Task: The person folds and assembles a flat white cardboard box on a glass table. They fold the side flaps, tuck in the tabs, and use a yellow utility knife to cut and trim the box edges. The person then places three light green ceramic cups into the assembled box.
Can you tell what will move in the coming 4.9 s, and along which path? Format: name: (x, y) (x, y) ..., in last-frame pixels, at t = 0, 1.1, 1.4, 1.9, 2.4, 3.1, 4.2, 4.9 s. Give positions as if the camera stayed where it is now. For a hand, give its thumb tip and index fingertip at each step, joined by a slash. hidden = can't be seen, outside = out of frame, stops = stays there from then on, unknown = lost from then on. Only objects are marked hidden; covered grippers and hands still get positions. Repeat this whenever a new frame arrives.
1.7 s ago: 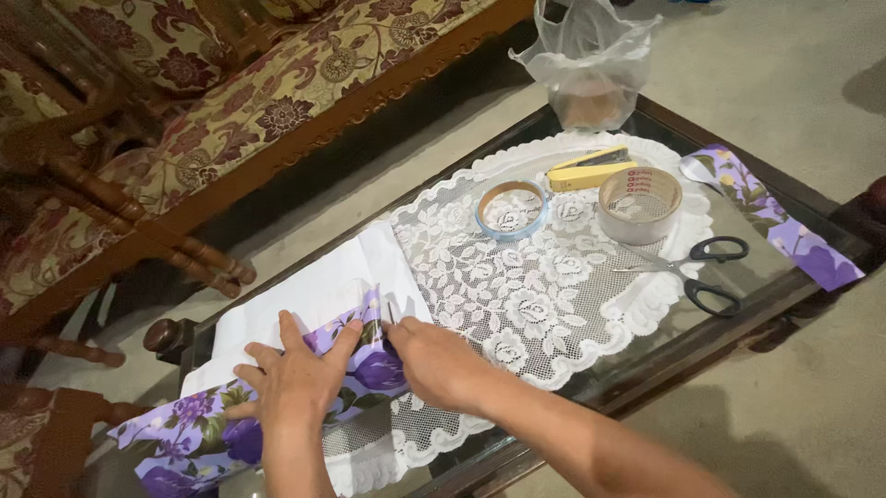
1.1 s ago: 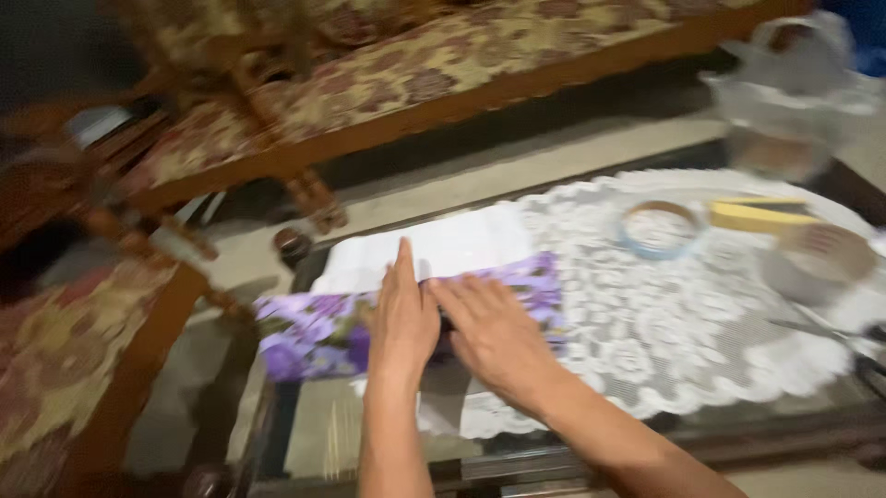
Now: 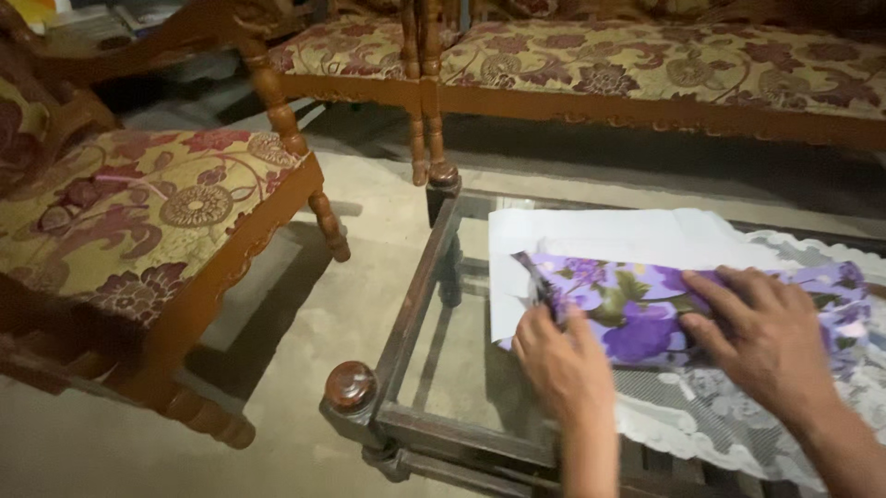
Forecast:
purple floral wrapping paper sheet with white back: (664, 293) (645, 311) (665, 312) (635, 309) (621, 292) (627, 291) (633, 294) (626, 309)
left hand: (569, 300)/(540, 306) (624, 306)/(607, 285) (793, 356)/(750, 336) (733, 316)/(713, 273) (696, 309)/(689, 248) (708, 309)/(689, 253) (613, 228)/(582, 254) (551, 223)/(543, 207)
right hand: (686, 321)/(693, 279) (642, 347)/(659, 302) (687, 357)/(696, 319) (773, 380)/(752, 377) (717, 328)/(718, 328) (721, 316)/(716, 320) (636, 332)/(648, 275) (628, 318)/(629, 270)

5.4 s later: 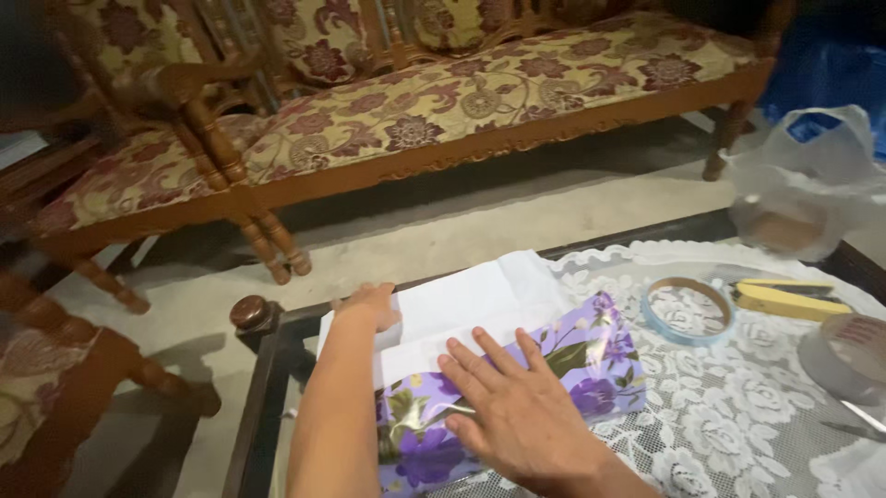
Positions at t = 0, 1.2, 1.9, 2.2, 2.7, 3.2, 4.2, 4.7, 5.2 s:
purple floral wrapping paper sheet with white back: (478, 367) (460, 390) (449, 396) (442, 394) (432, 387) (429, 386) (436, 390) (426, 389) (422, 390)
left hand: (398, 317)/(390, 289) (397, 386)/(399, 389) (460, 420)/(427, 367) (447, 417)/(419, 368) (414, 429)/(447, 363) (407, 428)/(439, 363) (393, 428)/(421, 369) (380, 427)/(416, 361) (379, 430)/(404, 364)
right hand: (454, 422)/(448, 358) (439, 424)/(442, 364) (581, 347)/(595, 317) (554, 379)/(563, 341) (541, 421)/(530, 350) (550, 340)/(565, 278) (541, 375)/(514, 354) (515, 379)/(517, 356) (531, 365)/(515, 350)

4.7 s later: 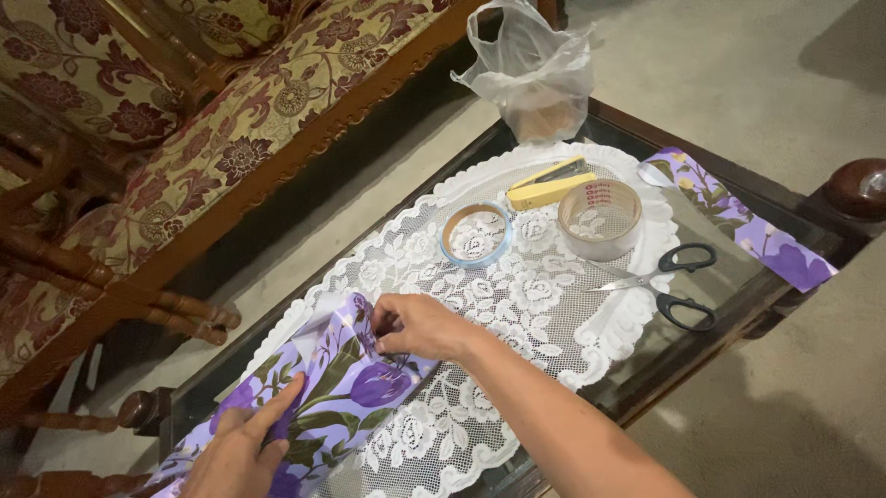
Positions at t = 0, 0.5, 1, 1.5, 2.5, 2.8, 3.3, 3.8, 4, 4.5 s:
purple floral wrapping paper sheet with white back: (312, 397) (309, 399) (308, 404) (309, 400) (258, 465) (260, 431) (292, 447) stops
white cardboard box with MxM logo: hidden hidden hidden hidden hidden (260, 408) (310, 408) (319, 400) (309, 403) (328, 385)
left hand: (285, 448)/(297, 377) (285, 450)/(290, 385) (362, 349)/(277, 313) (357, 347)/(311, 324) (349, 408)/(305, 373) (239, 476)/(156, 482) outside/(225, 486) (241, 488)/(250, 468) (230, 492)/(237, 473) (252, 415)/(247, 402)
right hand: (380, 351)/(379, 330) (390, 332)/(378, 324) (380, 375)/(369, 346) (401, 345)/(402, 340) (328, 371)/(286, 349) (312, 392)/(264, 372) (364, 347)/(365, 301) (382, 352)/(383, 313) (380, 346)/(384, 311) (334, 347)/(330, 293)

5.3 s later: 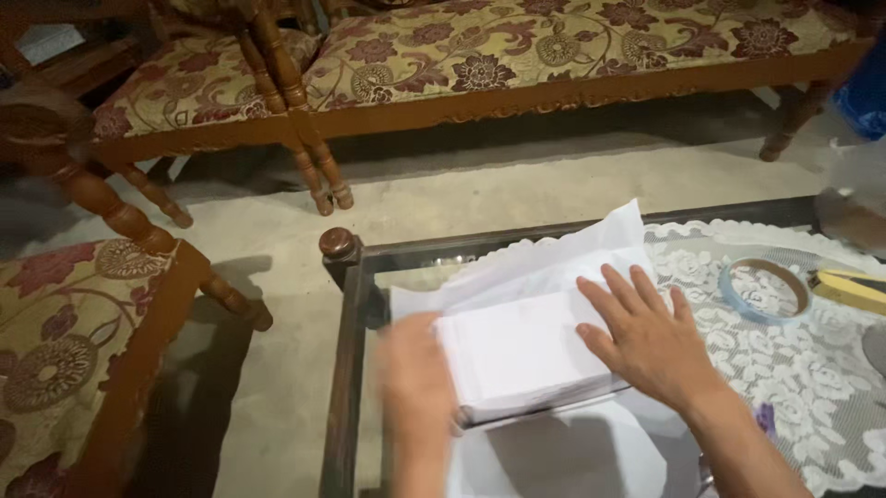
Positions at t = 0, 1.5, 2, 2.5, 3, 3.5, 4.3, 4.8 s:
purple floral wrapping paper sheet with white back: (547, 387) (548, 425) (576, 465) outside outside stops
white cardboard box with MxM logo: (533, 349) (548, 341) (539, 341) (533, 354) (530, 348) (533, 346) (510, 352) (524, 352)
left hand: (438, 341)/(433, 314) (441, 398)/(448, 382) (423, 392)/(434, 381) (423, 378)/(440, 398) (402, 352)/(436, 390) (409, 362)/(437, 370) (367, 361)/(427, 371) (396, 354)/(423, 381)
right hand: (584, 331)/(583, 278) (628, 296)/(663, 272) (625, 295)/(644, 271) (646, 298)/(642, 325) (642, 308)/(633, 324) (644, 303)/(631, 298) (646, 313)/(618, 294) (654, 306)/(643, 265)

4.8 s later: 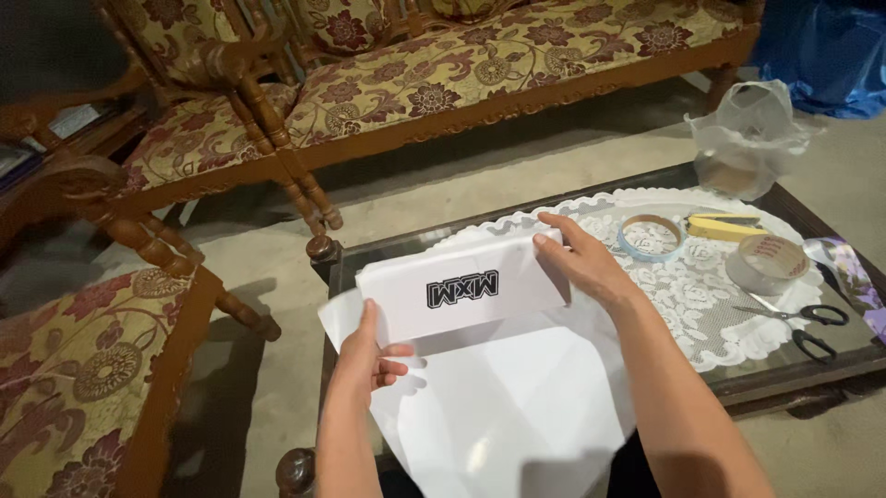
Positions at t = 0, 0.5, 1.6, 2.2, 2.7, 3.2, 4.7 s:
purple floral wrapping paper sheet with white back: (498, 371) (498, 371) (498, 371) (494, 360) (479, 355) (490, 347) (490, 347)
white cardboard box with MxM logo: (464, 293) (481, 305) (480, 286) (498, 274) (499, 271) (507, 265) (511, 261)
left hand: (367, 302)/(396, 328) (381, 324)/(394, 340) (414, 337)/(409, 322) (494, 402)/(438, 351) (492, 357)/(432, 328) (484, 345)/(446, 307) (446, 302)/(439, 310)
right hand: (540, 242)/(542, 218) (547, 253)/(564, 245) (485, 331)/(473, 281) (458, 349)/(449, 303) (476, 323)/(467, 303) (501, 301)/(490, 292) (472, 345)/(470, 296)

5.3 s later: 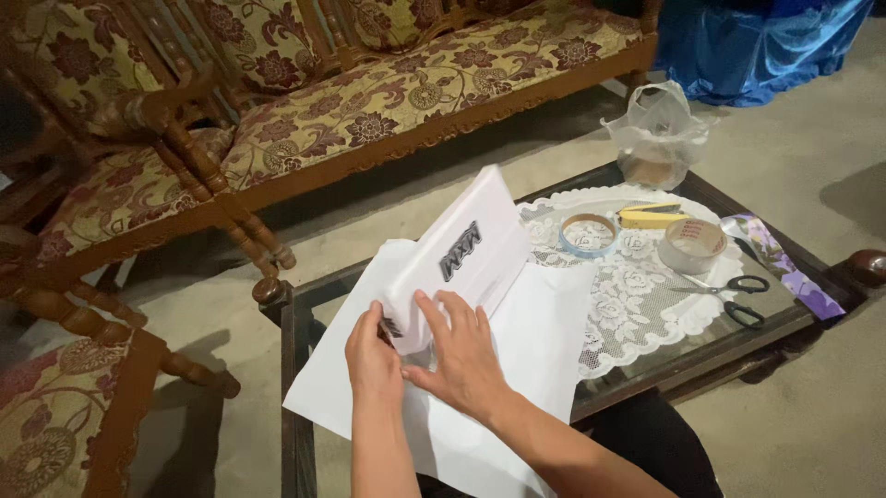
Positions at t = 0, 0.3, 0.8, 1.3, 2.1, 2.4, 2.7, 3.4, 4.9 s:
white cardboard box with MxM logo: (454, 270) (482, 282) (486, 300) (489, 292) (493, 293) (490, 297) (476, 296) (426, 287) (409, 278)
set of three light green cups: hidden (467, 275) (467, 275) (459, 273) (459, 271) (468, 264) (507, 192) (605, 244) (605, 251)
left hand: (370, 306)/(384, 299) (470, 343)/(475, 337) (435, 334)/(419, 315) (431, 331)/(418, 313) (420, 330)/(416, 312) (421, 332)/(416, 317) (415, 334)/(403, 317) (400, 331)/(379, 327) (434, 310)/(420, 314)
right hand: (413, 370)/(425, 300) (512, 281)/(536, 245) (518, 314)/(531, 309) (439, 340)/(424, 285) (447, 283)/(426, 265) (450, 303)/(443, 252) (524, 214)/(563, 178) (641, 255)/(685, 256) (461, 348)/(466, 347)

